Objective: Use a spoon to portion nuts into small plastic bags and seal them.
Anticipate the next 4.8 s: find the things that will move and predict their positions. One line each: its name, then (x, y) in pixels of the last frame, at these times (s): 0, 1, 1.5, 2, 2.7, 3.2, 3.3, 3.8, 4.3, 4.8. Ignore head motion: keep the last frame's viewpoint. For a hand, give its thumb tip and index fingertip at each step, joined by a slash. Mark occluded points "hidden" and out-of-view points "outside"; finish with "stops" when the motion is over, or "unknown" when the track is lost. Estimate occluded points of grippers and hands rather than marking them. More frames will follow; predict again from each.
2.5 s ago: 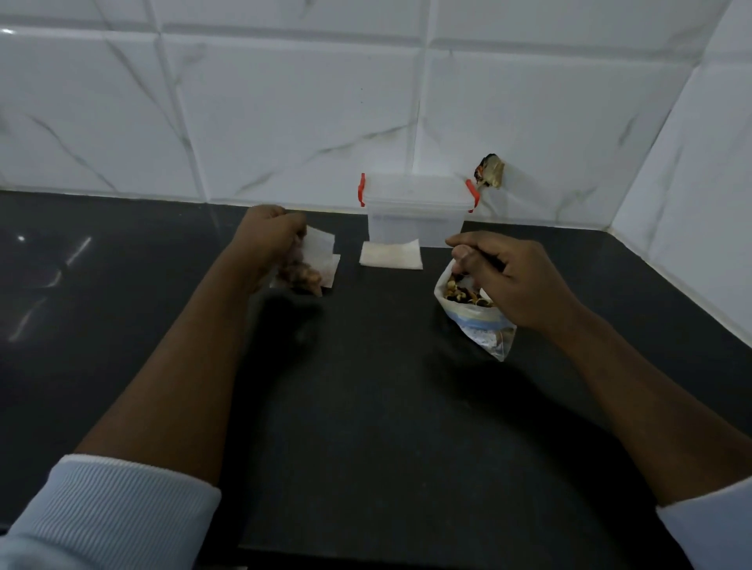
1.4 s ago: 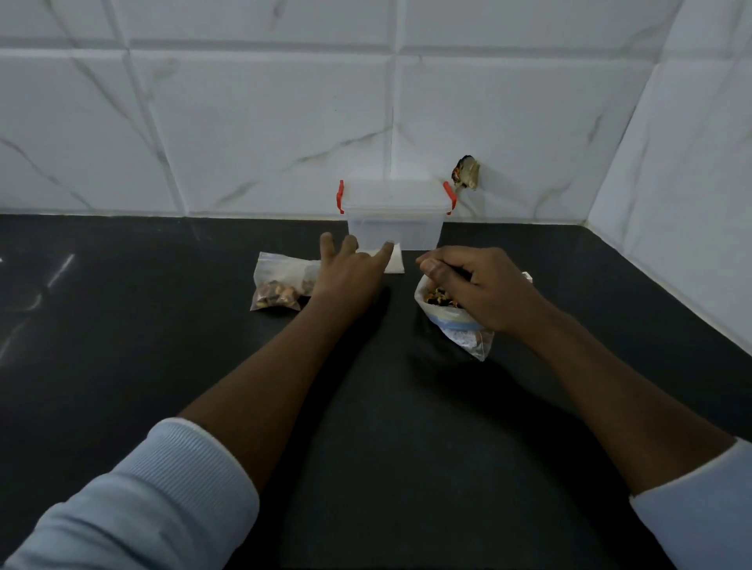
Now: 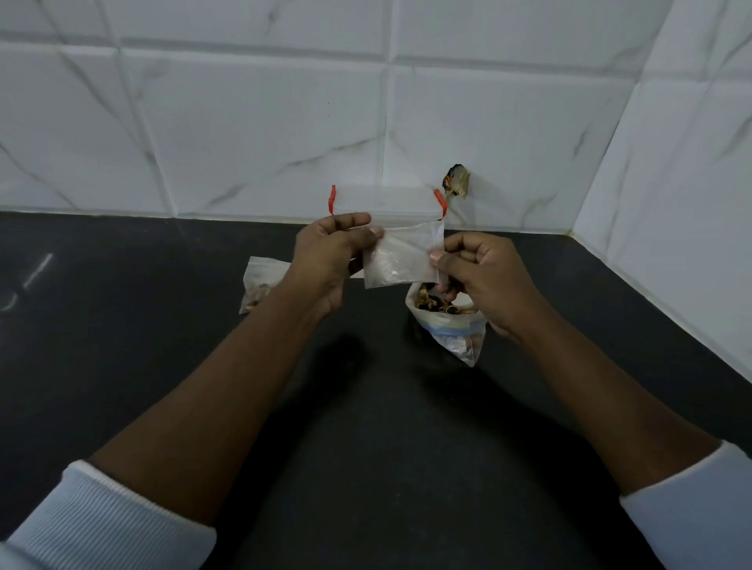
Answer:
small clear zip bag: (403, 255) (410, 266) (410, 270) (411, 270) (418, 277) (414, 275) (414, 274) (424, 275) (417, 285) (420, 277)
left hand: (379, 234)/(371, 225) (414, 256)/(395, 237) (417, 256)/(400, 236) (413, 260)/(402, 238) (422, 258)/(408, 239) (418, 266)/(401, 242) (418, 268)/(400, 241) (414, 273)/(399, 245) (425, 269)/(414, 242) (440, 296)/(430, 240)
right hand: (435, 257)/(432, 261) (420, 265)/(426, 250) (423, 264)/(419, 255) (433, 260)/(423, 257) (436, 259)/(426, 266) (436, 260)/(432, 264) (430, 260)/(433, 251) (457, 265)/(452, 261) (433, 272)/(419, 267) (425, 273)/(417, 262)

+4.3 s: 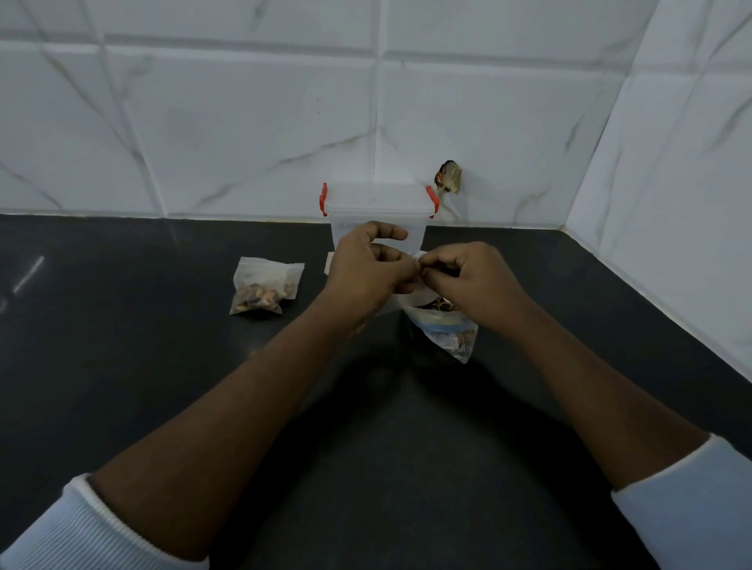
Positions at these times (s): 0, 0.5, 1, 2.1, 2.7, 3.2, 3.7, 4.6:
small clear zip bag: (407, 282) (409, 274) (411, 270) (404, 248) (411, 243) (400, 264) (390, 268) (389, 264)
white plastic measuring spoon: (453, 296) (453, 296) (453, 296) (453, 296) (453, 296) (460, 290) (466, 285) (427, 269)
left hand: (416, 265)/(404, 239) (431, 293)/(421, 237) (448, 304)/(427, 242) (370, 262)/(371, 240) (390, 258)/(384, 207) (417, 270)/(410, 247) (414, 282)/(396, 261) (402, 277)/(388, 251)
right hand: (424, 269)/(410, 263) (416, 270)/(408, 259) (411, 269)/(403, 261) (426, 259)/(425, 239) (428, 249)/(433, 243) (413, 260)/(404, 250) (481, 280)/(488, 282) (439, 274)/(432, 270)

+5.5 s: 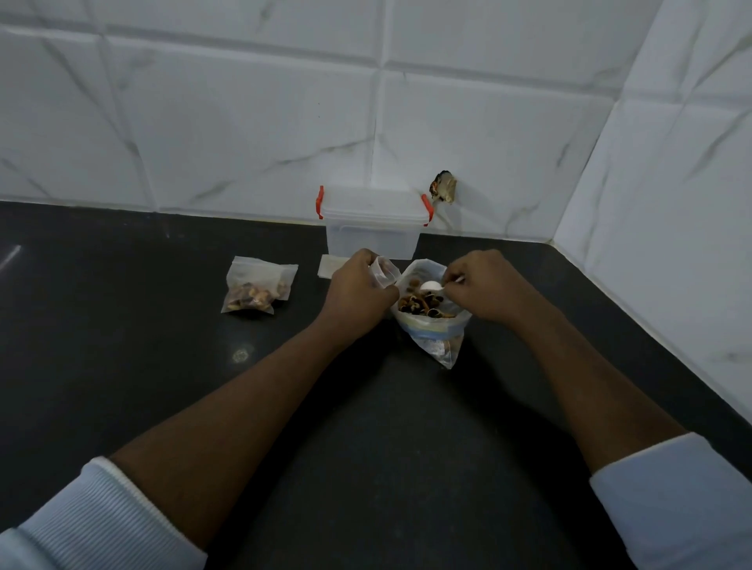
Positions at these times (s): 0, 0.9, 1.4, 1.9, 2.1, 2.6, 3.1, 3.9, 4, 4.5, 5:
white plastic measuring spoon: (437, 286) (445, 282) (402, 274) (446, 295) (433, 290) (435, 276) (419, 265) (443, 298) (445, 298) (439, 280) (403, 277)
left hand: (395, 288)/(381, 258) (409, 298)/(394, 270) (416, 288)/(396, 270) (398, 290)/(387, 269) (399, 289)/(392, 267) (405, 293)/(392, 270) (399, 289)/(391, 269) (394, 290)/(392, 267) (394, 291)/(392, 267) (402, 293)/(394, 267) (404, 295)/(394, 268)
right hand: (448, 284)/(440, 287) (463, 277)/(458, 283) (429, 279)/(412, 266) (458, 281)/(451, 295) (447, 283)/(437, 288) (458, 270)/(445, 277) (447, 269)/(430, 259) (452, 276)/(454, 297) (459, 279)/(461, 297) (463, 272)/(450, 280) (434, 285)/(417, 269)

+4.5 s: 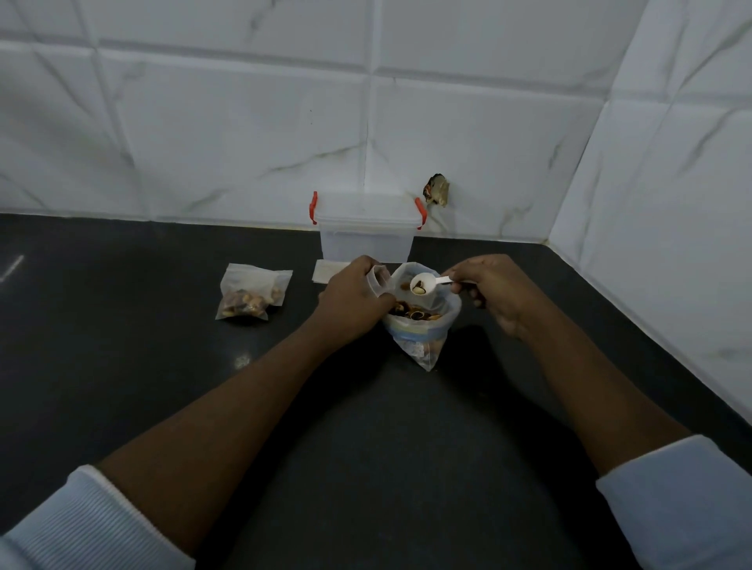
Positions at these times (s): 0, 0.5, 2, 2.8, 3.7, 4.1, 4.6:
white plastic measuring spoon: (432, 282) (395, 280) (435, 294) (425, 280) (428, 291) (401, 277) (416, 301)
right hand: (455, 274)/(443, 282) (426, 287)/(409, 272) (444, 291)/(439, 299) (436, 277)/(428, 280) (442, 280)/(439, 294) (422, 275)/(411, 273) (432, 300)/(420, 295)

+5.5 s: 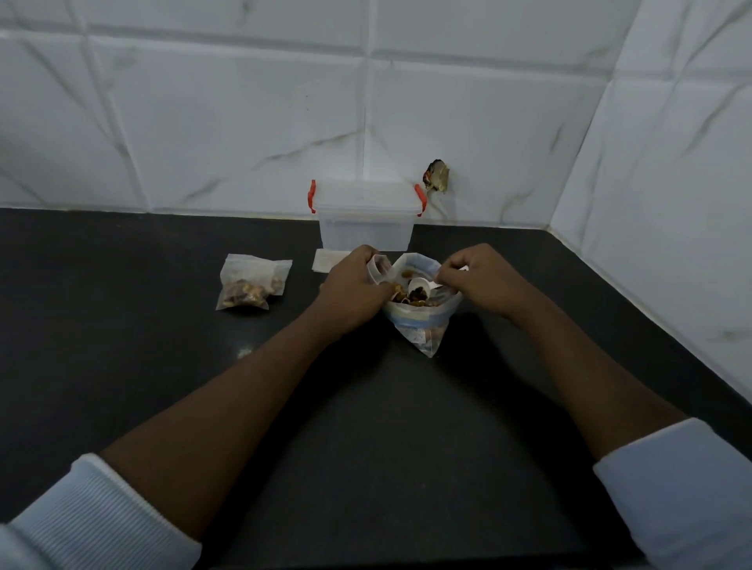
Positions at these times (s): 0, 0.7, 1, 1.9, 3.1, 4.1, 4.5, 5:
white plastic measuring spoon: (428, 286) (394, 266) (395, 265) (423, 275) (421, 252) (423, 285) (426, 287) (431, 269)
right hand: (437, 276)/(436, 288) (412, 264)/(403, 262) (416, 266)/(406, 258) (436, 273)/(428, 277) (441, 251)/(430, 258) (439, 283)/(427, 284) (442, 279)/(440, 295) (448, 263)/(440, 272)

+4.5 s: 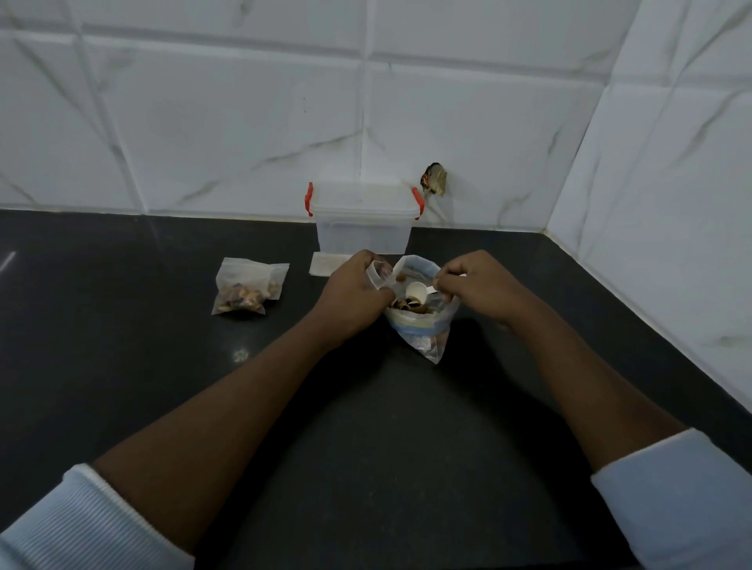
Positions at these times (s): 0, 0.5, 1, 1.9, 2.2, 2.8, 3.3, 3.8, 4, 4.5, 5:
small clear zip bag: (378, 275) (379, 275) (380, 277) (370, 289) (356, 302) (392, 253) (396, 254) (404, 248) (405, 252) (402, 259) (395, 270)
white plastic measuring spoon: (424, 291) (429, 274) (396, 269) hidden hidden (427, 294) stops
left hand: (392, 290)/(388, 266) (396, 291)/(390, 265) (398, 292)/(388, 263) (360, 215)/(383, 261) (311, 209)/(350, 249) (401, 262)/(393, 239) (397, 274)/(397, 249) (392, 259)/(392, 240) (389, 258)/(394, 257) (390, 263)/(397, 250) (395, 265)/(393, 257)
right hand: (440, 284)/(438, 299) (446, 268)/(438, 277) (418, 273)/(404, 265) (385, 286)/(379, 277) (382, 291)/(372, 289) (425, 237)/(420, 229) (407, 254)/(404, 248) (410, 253)/(407, 242) (411, 259)/(407, 249) (415, 253)/(411, 246) (405, 264)/(406, 255)

